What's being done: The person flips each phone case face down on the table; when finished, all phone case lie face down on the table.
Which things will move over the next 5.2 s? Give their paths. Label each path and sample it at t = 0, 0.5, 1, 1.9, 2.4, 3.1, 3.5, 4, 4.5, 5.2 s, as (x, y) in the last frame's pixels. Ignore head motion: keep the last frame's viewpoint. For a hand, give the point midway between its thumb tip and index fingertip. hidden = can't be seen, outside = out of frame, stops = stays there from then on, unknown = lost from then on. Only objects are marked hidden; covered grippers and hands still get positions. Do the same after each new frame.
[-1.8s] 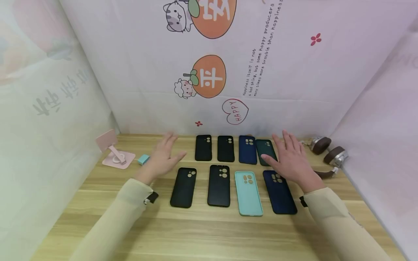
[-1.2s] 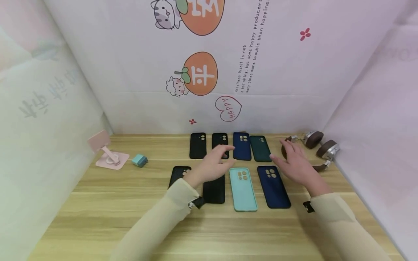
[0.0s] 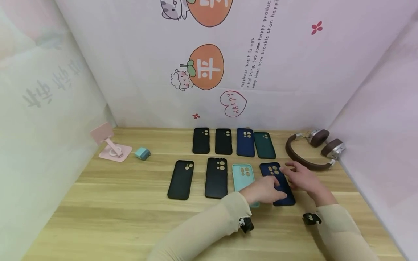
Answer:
navy blue phone case: (278, 184) (277, 182) (278, 181) (273, 180) (272, 179) (274, 175) (277, 176) (277, 179) (280, 179) (284, 183)
left hand: (287, 190) (284, 187) (283, 186) (285, 176) (284, 179) (284, 175) (281, 171) (278, 170) (279, 173) (284, 182)
right hand: (287, 166) (288, 168) (288, 168) (282, 167) (277, 171) (280, 169) (285, 169) (288, 172) (292, 172) (295, 177)

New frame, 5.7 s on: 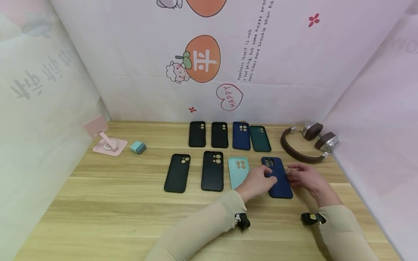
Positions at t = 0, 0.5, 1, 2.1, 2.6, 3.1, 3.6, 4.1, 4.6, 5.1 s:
light turquoise phone case: (241, 178) (241, 178) (241, 178) (244, 178) (245, 175) (245, 173) (241, 173) (241, 169) (241, 164) (241, 167)
left hand: (278, 174) (267, 169) (247, 172) (246, 178) (246, 177) (250, 169) (249, 166) (245, 163) (243, 160) (241, 164)
right hand: (292, 169) (282, 166) (265, 167) (257, 169) (257, 168) (254, 164) (249, 166) (249, 165) (252, 163) (258, 163)

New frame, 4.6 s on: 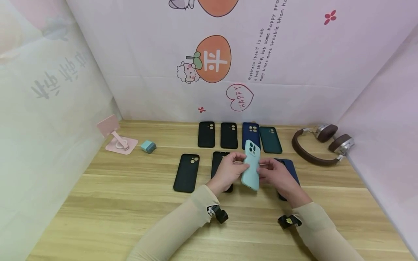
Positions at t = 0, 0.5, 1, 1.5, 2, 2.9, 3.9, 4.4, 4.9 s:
light turquoise phone case: (251, 165) (251, 169) (255, 174) stops
left hand: (253, 161) (251, 165) (253, 168) (255, 172) (251, 170) (219, 163) (220, 165) (223, 164) (224, 162)
right hand: (262, 165) (269, 165) (266, 169) (266, 166) (263, 164) (240, 166) (236, 165) (237, 160) (227, 161)

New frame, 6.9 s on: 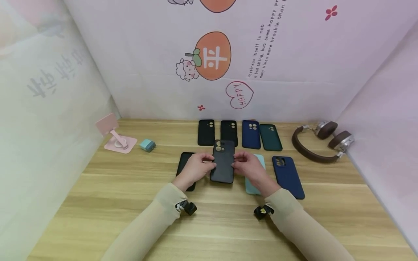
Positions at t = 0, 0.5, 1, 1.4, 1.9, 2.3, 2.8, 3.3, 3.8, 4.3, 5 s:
black phone case: (187, 171) (187, 171) (187, 171) (187, 171) (187, 171) (187, 171) (186, 171) (185, 171) (187, 168) (187, 167) (187, 160)
left hand: (220, 162) (221, 164) (218, 165) (205, 160) (184, 159) (182, 164) (184, 164) (185, 165) (190, 164) (193, 163) (187, 155)
right hand: (237, 160) (238, 163) (236, 166) (228, 165) (215, 167) (204, 169) (201, 168) (199, 169) (197, 166) (193, 167) (197, 166)

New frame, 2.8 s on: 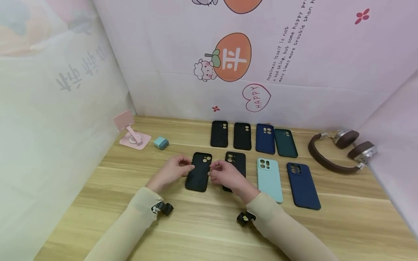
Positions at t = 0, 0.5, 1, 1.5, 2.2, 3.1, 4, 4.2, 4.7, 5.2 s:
black phone case: (199, 172) (198, 171) (200, 168) (200, 168) (200, 161) (205, 164) (205, 168) stops
left hand: (197, 165) (198, 165) (204, 165) (206, 164) (201, 156) (200, 162) (202, 160) (204, 157) (214, 144) (217, 134)
right hand: (214, 170) (212, 170) (210, 167) (207, 168) (211, 167) (216, 164) (220, 170) (223, 170) (231, 151) (230, 132)

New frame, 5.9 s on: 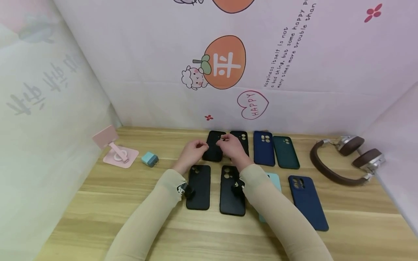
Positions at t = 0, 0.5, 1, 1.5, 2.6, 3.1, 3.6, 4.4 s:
left hand: (212, 145) (215, 144) (215, 144) (212, 142) (204, 146) (207, 148) (229, 146) (240, 151)
right hand: (223, 138) (224, 135) (216, 141) (215, 142) (219, 142) (227, 143) (244, 141) (251, 140)

